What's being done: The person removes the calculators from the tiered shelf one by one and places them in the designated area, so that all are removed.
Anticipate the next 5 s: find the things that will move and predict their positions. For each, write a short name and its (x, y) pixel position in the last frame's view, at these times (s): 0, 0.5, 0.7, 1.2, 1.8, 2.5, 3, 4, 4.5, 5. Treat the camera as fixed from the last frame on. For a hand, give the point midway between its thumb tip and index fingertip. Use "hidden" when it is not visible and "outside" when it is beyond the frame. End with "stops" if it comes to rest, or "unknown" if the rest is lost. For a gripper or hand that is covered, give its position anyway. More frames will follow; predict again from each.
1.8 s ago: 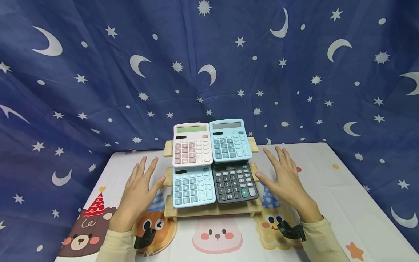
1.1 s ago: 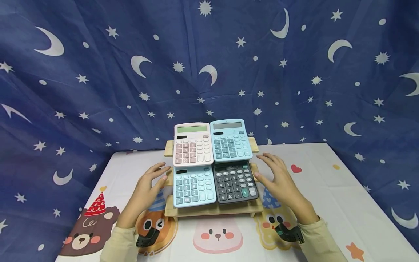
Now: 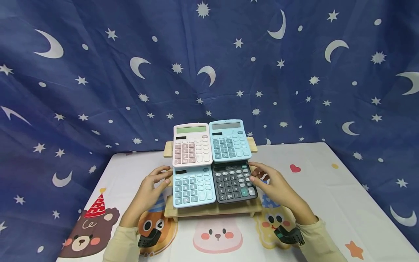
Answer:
black calculator: (234, 180) (234, 180) (234, 180) (234, 180) (234, 180) (234, 180) (236, 182) (246, 192) (255, 192) (263, 190)
right hand: (248, 171) (250, 171) (251, 171) (250, 171) (249, 172) (250, 173) (251, 175) (259, 179) (269, 180) (276, 177)

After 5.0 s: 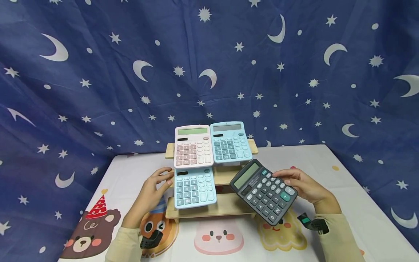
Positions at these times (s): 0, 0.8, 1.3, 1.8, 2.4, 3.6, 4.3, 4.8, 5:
black calculator: (264, 191) (269, 172) (277, 158) (282, 153) (285, 150) (276, 157) (272, 163) (271, 167) (271, 167)
right hand: (277, 178) (285, 165) (294, 156) (299, 154) (302, 151) (292, 156) (288, 160) (286, 165) (285, 166)

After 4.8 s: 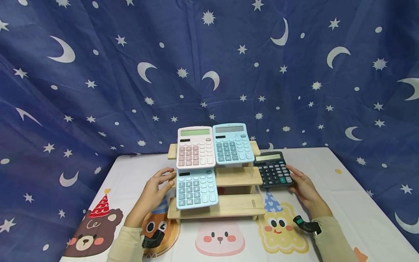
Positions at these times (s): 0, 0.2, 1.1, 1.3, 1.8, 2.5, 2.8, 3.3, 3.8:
right hand: (288, 167) (287, 168) (288, 170) (288, 170) (289, 170) (290, 171) (292, 166) (291, 160) (285, 158)

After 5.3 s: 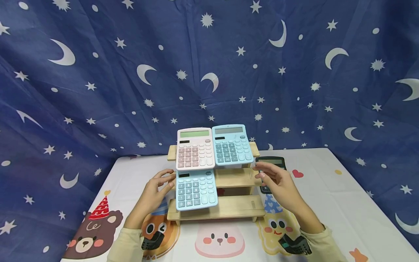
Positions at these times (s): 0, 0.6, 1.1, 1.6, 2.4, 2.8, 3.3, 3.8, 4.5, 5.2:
light blue calculator: (196, 186) (196, 186) (196, 186) (196, 186) (197, 186) (197, 187) (198, 190) (200, 196) (203, 199) (219, 183)
right hand: (257, 169) (237, 182) (224, 189) (217, 186) (213, 182) (213, 183) (215, 187) (218, 193) (222, 194) (239, 181)

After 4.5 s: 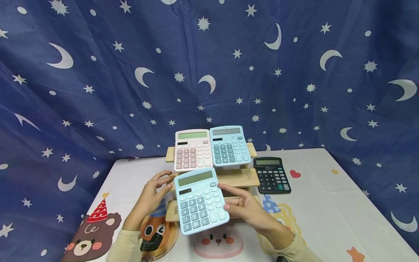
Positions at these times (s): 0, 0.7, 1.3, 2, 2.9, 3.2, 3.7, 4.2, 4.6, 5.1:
light blue calculator: (201, 200) (217, 184) (228, 175) (245, 162) (265, 151) (268, 150) (275, 148) (281, 147) (285, 150) (288, 151)
right hand: (220, 195) (237, 181) (248, 174) (265, 165) (285, 156) (288, 154) (295, 152) (299, 152) (303, 153) (306, 154)

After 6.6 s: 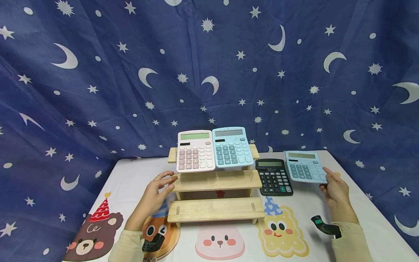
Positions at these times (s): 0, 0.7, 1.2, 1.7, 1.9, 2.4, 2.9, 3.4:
light blue calculator: (306, 167) (306, 174) stops
right hand: (325, 172) (326, 178) (324, 174) (323, 172) (320, 171) (309, 165) (297, 159) (287, 158)

